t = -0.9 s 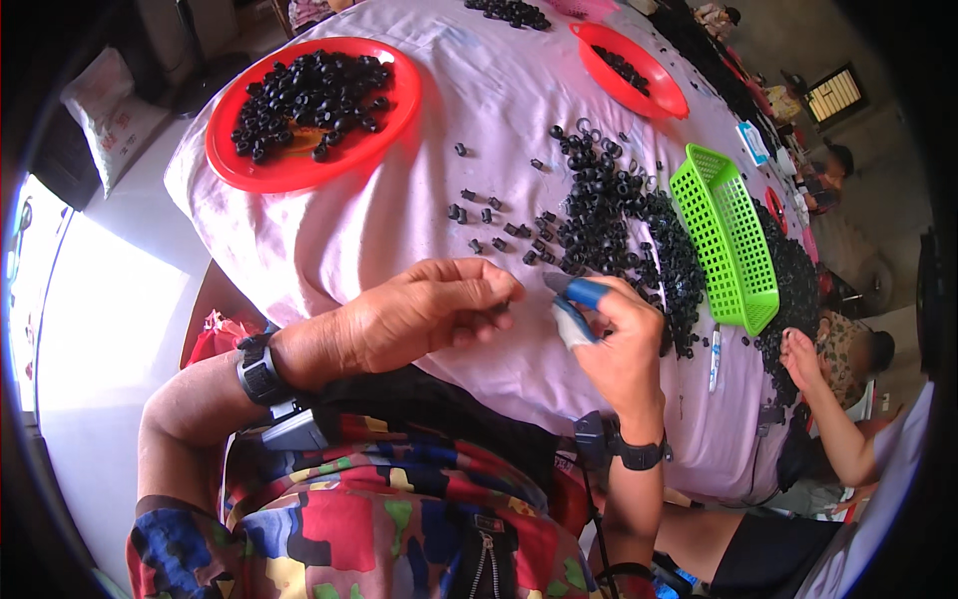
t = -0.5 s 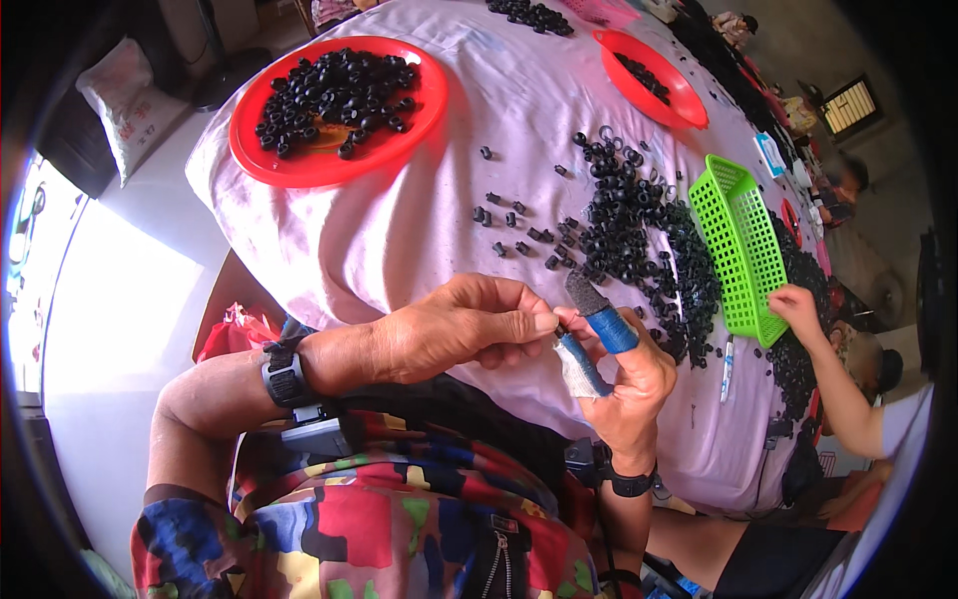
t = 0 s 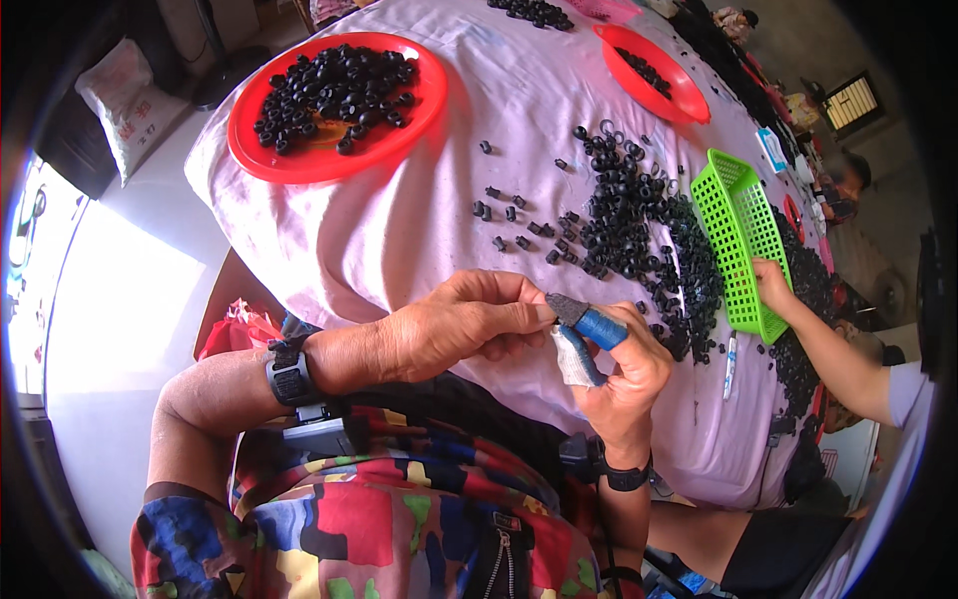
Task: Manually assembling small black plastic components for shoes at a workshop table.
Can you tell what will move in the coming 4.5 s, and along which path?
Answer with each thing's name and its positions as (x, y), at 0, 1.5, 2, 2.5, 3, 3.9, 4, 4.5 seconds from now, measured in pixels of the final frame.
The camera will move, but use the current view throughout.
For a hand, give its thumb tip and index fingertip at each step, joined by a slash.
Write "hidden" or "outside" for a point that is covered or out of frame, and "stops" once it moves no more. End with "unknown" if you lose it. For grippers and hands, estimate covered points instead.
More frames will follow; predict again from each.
left hand: (545, 313)/(544, 327) (542, 328)/(547, 323) (537, 336)/(538, 321) (539, 327)/(541, 321) (531, 323)/(532, 298) (548, 317)/(549, 323) (554, 313)/(557, 322) (545, 307)/(557, 325)
right hand: (568, 331)/(573, 311) (569, 336)/(575, 312) (562, 338)/(574, 319) (562, 332)/(571, 311) (555, 329)/(568, 316) (554, 336)/(567, 300) (554, 331)/(567, 292) (557, 321)/(570, 286)

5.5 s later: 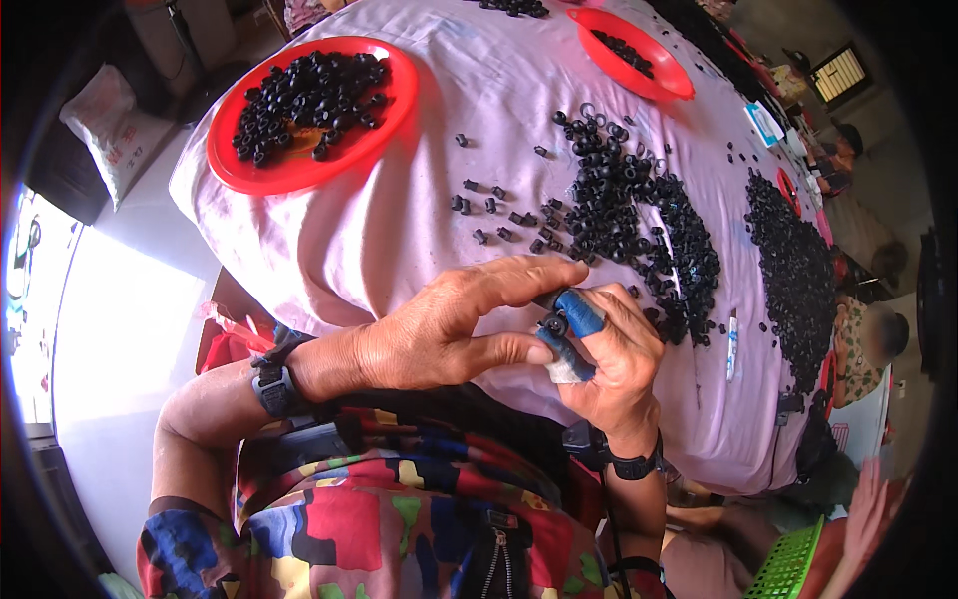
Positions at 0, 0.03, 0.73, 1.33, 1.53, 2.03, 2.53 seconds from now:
small black plastic shoe component: (555, 325) (554, 327) (544, 356) (553, 328) (531, 323) hidden hidden
left hand: (539, 370)/(579, 260) (537, 373)/(578, 267) (536, 411)/(578, 303) (544, 328)/(541, 344) (532, 311)/(527, 334) (361, 92)/(391, 93) (531, 246)/(539, 234)
right hand: (544, 331)/(558, 304) (542, 333)/(556, 306) (544, 374)/(543, 327) (566, 341)/(566, 297) (540, 330)/(546, 280) (619, 286)/(620, 266) (604, 320)/(613, 316)

